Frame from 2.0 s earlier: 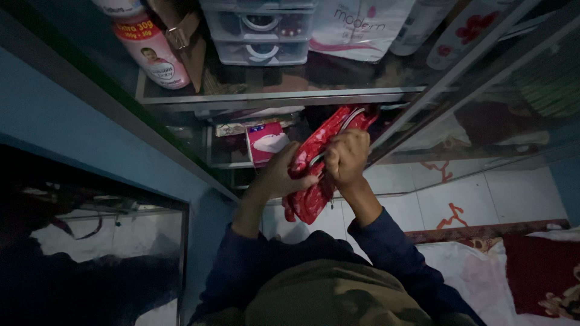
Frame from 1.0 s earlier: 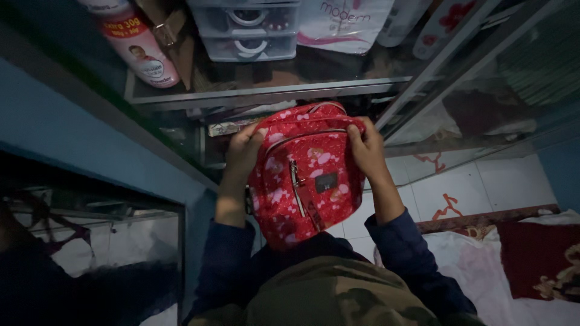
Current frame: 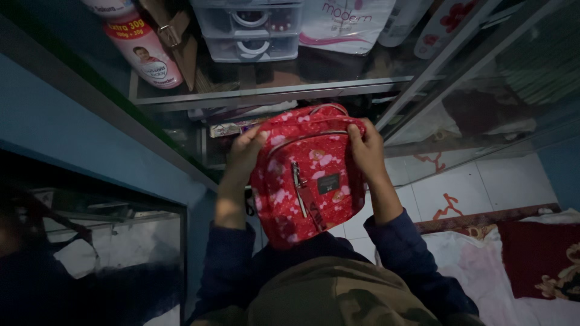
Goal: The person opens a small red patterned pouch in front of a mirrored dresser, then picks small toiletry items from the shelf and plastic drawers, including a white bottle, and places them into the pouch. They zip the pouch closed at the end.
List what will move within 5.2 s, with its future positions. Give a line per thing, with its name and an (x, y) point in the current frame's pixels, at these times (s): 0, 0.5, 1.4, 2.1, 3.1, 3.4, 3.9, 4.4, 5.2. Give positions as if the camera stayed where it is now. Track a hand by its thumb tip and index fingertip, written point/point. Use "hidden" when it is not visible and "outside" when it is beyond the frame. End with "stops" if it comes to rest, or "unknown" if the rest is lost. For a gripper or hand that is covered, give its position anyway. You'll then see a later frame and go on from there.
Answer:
red patterned zip pouch: (310, 176) (307, 174) (314, 174) (310, 167) (303, 177) (314, 161) (314, 164) (299, 181) (292, 157)
left hand: (263, 132)/(272, 127) (293, 141)/(300, 152) (319, 144)/(309, 160) (308, 136)/(305, 141) (310, 150)/(302, 159) (323, 182)/(307, 165) (314, 182)/(302, 175) (284, 198)/(280, 190) (322, 168)/(307, 138)
right hand: (352, 126)/(349, 127) (365, 133)/(373, 110) (309, 200)/(305, 187) (309, 184)/(308, 172) (319, 177)/(321, 171) (330, 154)/(337, 149) (336, 134)/(339, 132) (338, 145)/(342, 152) (325, 135)/(332, 134)

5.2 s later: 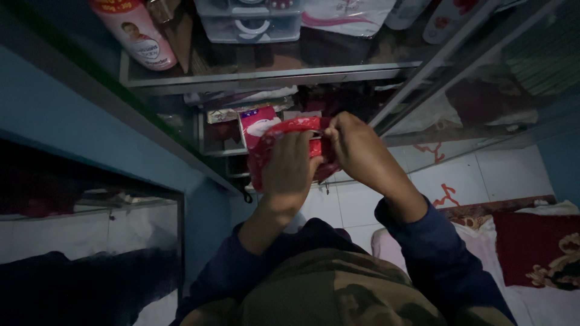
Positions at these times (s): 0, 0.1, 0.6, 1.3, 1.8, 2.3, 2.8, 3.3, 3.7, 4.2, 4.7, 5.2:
red patterned zip pouch: (295, 149) (298, 150) (309, 165) (309, 169) (307, 175) (298, 170) (293, 171) (298, 175) (303, 186) (302, 186) (292, 187) (291, 189)
left hand: (325, 161)/(310, 131) (326, 160)/(315, 136) (325, 169)/(311, 156) (311, 176)/(300, 163) (319, 179)/(311, 174) (299, 170)/(292, 166) (319, 185)/(309, 183) (302, 225)/(295, 224) (281, 184)/(270, 155) (270, 177)/(276, 149) (247, 153)/(244, 132) (248, 168)/(252, 141)
right hand: (329, 127)/(336, 126) (328, 129)/(337, 129) (336, 152)/(343, 148) (350, 159)/(355, 161) (335, 166)/(347, 171) (347, 160)/(359, 165) (337, 152)/(342, 134) (327, 141)/(325, 125) (316, 152)/(305, 142) (300, 215)/(288, 194) (309, 224)/(291, 220) (301, 225)/(286, 225)

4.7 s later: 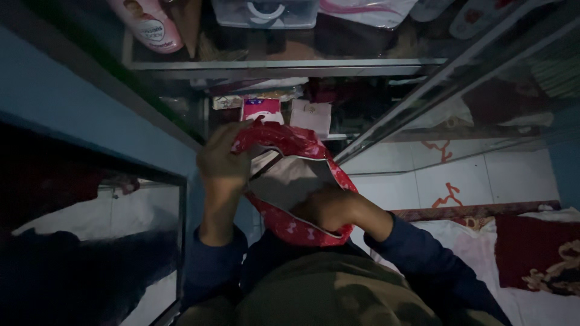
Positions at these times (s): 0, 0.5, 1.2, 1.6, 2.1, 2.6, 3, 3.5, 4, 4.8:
red patterned zip pouch: (295, 181) (293, 183) (284, 194) (266, 181) (267, 178) (270, 178) (283, 193) (298, 207) (308, 181) (315, 183)
pink tissue pack: (261, 110) (261, 110) (261, 110) (243, 110) (238, 109) (246, 108) (288, 107) (323, 179) (311, 179) hidden
left hand: (249, 144)/(247, 122) (250, 160)/(256, 132) (262, 160)/(265, 145) (257, 162)/(256, 145) (255, 158)/(256, 139) (262, 156)/(265, 140) (285, 160)/(290, 146) (293, 149)/(291, 131) (297, 139)/(299, 122) (306, 135)/(314, 116)
right hand: (310, 219)/(291, 213) (301, 219)/(285, 218) (278, 96)/(278, 102) (250, 113)/(260, 96) (246, 112)/(268, 84) (261, 111)/(273, 95) (304, 103)/(309, 90) (332, 205)/(360, 167) (331, 189)/(321, 179) (283, 185)/(266, 167)

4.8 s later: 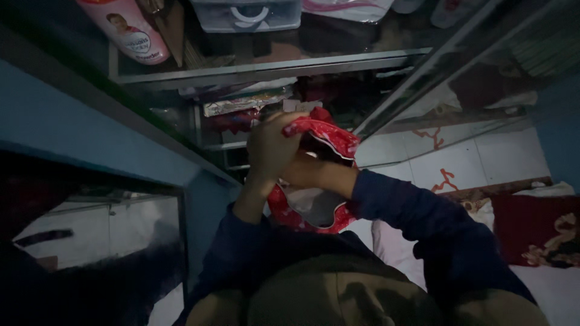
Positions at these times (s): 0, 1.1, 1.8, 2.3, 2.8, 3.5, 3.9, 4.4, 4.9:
red patterned zip pouch: (313, 177) (311, 178) (310, 188) (307, 182) (306, 178) (306, 177) (309, 180) (312, 186) (313, 173)
pink tissue pack: hidden (279, 178) (288, 177) (287, 174) (288, 169) (288, 167) (290, 167) (289, 167) hidden
pale lilac wallet: (302, 107) (302, 107) (302, 107) (303, 111) (304, 111) (300, 107) (314, 104) (328, 127) (298, 186)
left hand: (300, 130)/(306, 111) (284, 139)/(290, 117) (290, 154)/(296, 137) (291, 151)/(291, 139) (292, 147)/(291, 136) (295, 145)/(293, 133) (293, 151)/(292, 135) (282, 147)/(286, 126) (292, 140)/(290, 123)
right hand: (283, 182)/(264, 166) (282, 168)/(282, 163) (333, 125)/(327, 115) (306, 120)/(317, 102) (303, 124)/(319, 102) (304, 119)/(321, 89) (322, 110)/(328, 87) (340, 136)/(336, 107) (304, 189)/(296, 177)

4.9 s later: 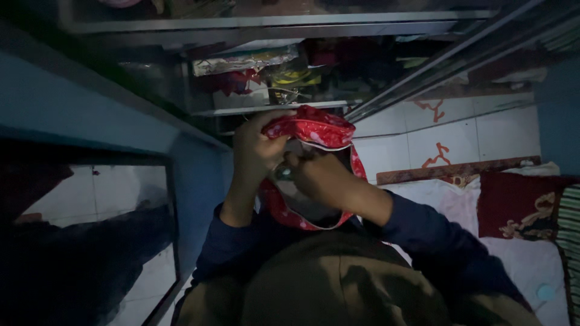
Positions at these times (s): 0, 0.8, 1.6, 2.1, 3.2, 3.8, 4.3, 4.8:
red patterned zip pouch: (310, 168) (303, 176) (330, 180) (370, 166) (372, 75) (372, 101) (356, 133) (353, 155)
pale lilac wallet: (292, 177) (294, 207) (313, 200) (338, 182) (312, 93) (316, 117) (324, 150) (328, 180)
white bottle with red flower: hidden hidden outside outside hidden outside outside (455, 203)
left hand: (290, 130)/(290, 110) (274, 137)/(277, 115) (315, 120)/(320, 100) (399, 66)/(427, 29) outside (396, 11)/outside (392, 23)/outside (366, 88)/(396, 52)
right hand: (297, 179)/(291, 166) (289, 209)/(289, 195) (401, 118)/(400, 109) (493, 16)/outside outside outside (531, 127)/outside (416, 205)/(501, 155)

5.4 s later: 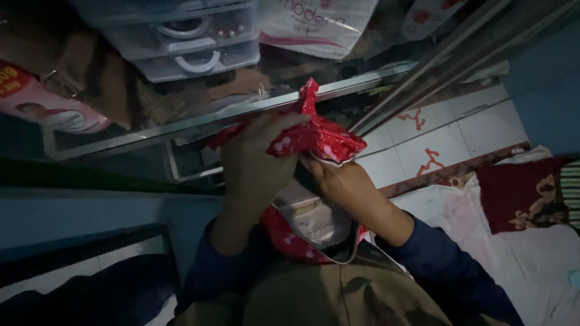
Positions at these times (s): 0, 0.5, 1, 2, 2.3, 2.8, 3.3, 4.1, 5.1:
red patterned zip pouch: (310, 188) (301, 183) (315, 192) (345, 160) (352, 151) (360, 154) (352, 167) (348, 166) (347, 180)
pale lilac wallet: (304, 213) (296, 213) (300, 213) (328, 189) (334, 177) (354, 176) (346, 178) (335, 181) (337, 200)
white bottle with red flower: (333, 175) (308, 163) (318, 174) (344, 156) (355, 146) (371, 145) (357, 167) (358, 159) hidden
white bottle with red flower, pale blue cap: (430, 15) (430, 15) (430, 15) (430, 15) (430, 15) (430, 15) (448, 1) (417, 31) (406, 44)
left hand: (301, 147)/(303, 114) (293, 143)/(297, 111) (306, 138)/(315, 113) (352, 95)/(354, 78) (365, 85)/(375, 60) (413, 79)/(418, 41) (393, 98)/(372, 93) (382, 90)/(369, 82) (354, 113)/(362, 86)
right hand: (324, 175)/(317, 163) (333, 191)/(330, 186) (361, 178)/(362, 153) (409, 38)/outside (432, 28)/outside outside (428, 4)/outside (394, 74)/outside (385, 45)/(398, 5)

